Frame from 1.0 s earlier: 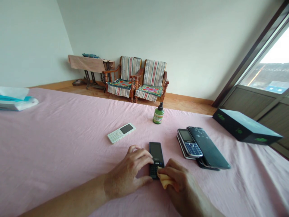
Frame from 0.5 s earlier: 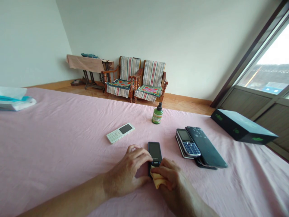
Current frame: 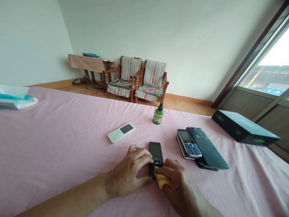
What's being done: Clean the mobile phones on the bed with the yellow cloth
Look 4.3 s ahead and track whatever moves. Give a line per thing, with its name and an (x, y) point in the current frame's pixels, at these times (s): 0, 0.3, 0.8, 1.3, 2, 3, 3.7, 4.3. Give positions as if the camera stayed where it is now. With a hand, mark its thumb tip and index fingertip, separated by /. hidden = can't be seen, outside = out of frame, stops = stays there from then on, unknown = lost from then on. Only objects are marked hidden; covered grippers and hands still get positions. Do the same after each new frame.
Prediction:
yellow cloth: (163, 180) (167, 177) (167, 177) (167, 179) (171, 179) (160, 179) (162, 180) (163, 180)
right hand: (166, 183)/(157, 185) (167, 180)/(160, 183) (169, 180)/(160, 181) (170, 182)/(160, 185) (174, 182)/(167, 187) (167, 185)/(154, 182) (167, 188)/(156, 176) (168, 185)/(156, 181)

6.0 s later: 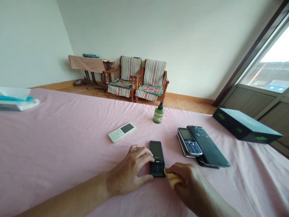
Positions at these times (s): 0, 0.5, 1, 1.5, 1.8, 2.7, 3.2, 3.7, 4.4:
yellow cloth: (173, 179) (173, 180) (165, 180) (167, 178) (161, 179) (166, 178) (164, 178) (160, 180) (180, 171)
right hand: (180, 185)/(171, 186) (181, 187)/(168, 185) (174, 186)/(164, 188) (171, 182)/(168, 188) (169, 184)/(162, 187) (168, 180)/(158, 183) (168, 181)/(161, 187) (168, 184)/(159, 190) (182, 176)/(172, 175)

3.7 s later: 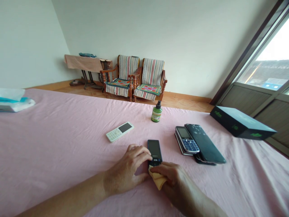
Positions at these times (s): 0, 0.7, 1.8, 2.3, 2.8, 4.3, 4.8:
yellow cloth: (158, 178) (177, 169) (161, 180) (164, 178) (157, 181) (173, 177) (171, 175)
right hand: (165, 182)/(157, 188) (179, 173)/(169, 173) (167, 183)/(156, 186) (167, 182)/(156, 184) (165, 182)/(154, 186) (179, 178)/(166, 181) (176, 178)/(164, 178)

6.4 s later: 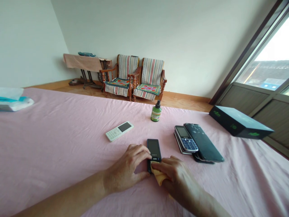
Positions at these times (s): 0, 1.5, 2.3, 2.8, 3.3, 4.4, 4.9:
yellow cloth: (158, 174) (153, 147) (165, 154) (159, 153) (167, 166) (184, 175) (186, 174)
black keypad phone: (154, 156) (153, 156) (154, 155) (153, 155) (153, 154) (148, 141) (173, 131)
left hand: (150, 175)/(155, 162) (149, 176)/(150, 153) (149, 177)/(152, 154) (148, 175)/(153, 153) (149, 174)/(151, 151) (144, 148)/(148, 144) (166, 135)/(171, 130)
right hand: (165, 177)/(155, 178) (155, 145)/(148, 149) (165, 153)/(158, 156) (165, 155)/(156, 157) (163, 168)/(159, 171) (178, 172)/(174, 172) (183, 171)/(177, 171)

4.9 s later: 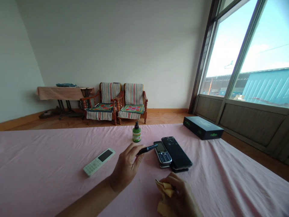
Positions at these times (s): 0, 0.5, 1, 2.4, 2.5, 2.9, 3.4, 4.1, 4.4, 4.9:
yellow cloth: (166, 190) (165, 191) (165, 191) (172, 188) (171, 188) (170, 190) (169, 190) (169, 191) (160, 186) (140, 171)
black keypad phone: (146, 149) (162, 149) (162, 150) stops
white keypad phone: (99, 162) (99, 162) (99, 162) (99, 162) (99, 162) (99, 162) (106, 165) (132, 183) stops
left hand: (141, 155)/(145, 149) (161, 153)/(168, 149) (165, 162)/(164, 151) (161, 162)/(165, 155) (161, 162)/(165, 155) (122, 154)/(124, 144) (110, 167)/(113, 155) (130, 205)/(131, 160) (132, 212)/(133, 161) outside/(133, 203)
right hand: (162, 187)/(158, 190) (163, 189)/(157, 190) (162, 188)/(158, 190) (167, 181)/(164, 186) (167, 181)/(163, 186) (163, 182)/(162, 189) (162, 186)/(161, 189) (162, 186)/(162, 188) (158, 185)/(150, 180) (145, 168)/(138, 173)

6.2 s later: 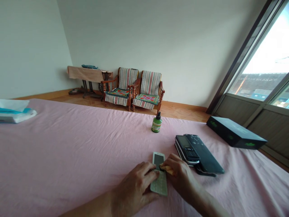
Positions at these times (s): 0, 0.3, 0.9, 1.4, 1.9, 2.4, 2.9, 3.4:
yellow cloth: (167, 169) (169, 172) (157, 163) (162, 162) (161, 168) (162, 171) (162, 175) (164, 175)
white keypad phone: (159, 172) (160, 176) (160, 182) (161, 179) stops
left hand: (160, 200)/(165, 178) (159, 204)/(165, 181) (163, 214)/(167, 189) (165, 214)/(167, 190) (160, 212)/(160, 167) (161, 210)/(159, 166) stops
right hand: (168, 170)/(162, 172) (168, 173)/(162, 172) (161, 162)/(157, 168) (163, 163)/(159, 168) (161, 167)/(153, 171) (162, 170)/(153, 174) (164, 177)/(154, 181) (167, 176)/(163, 185)

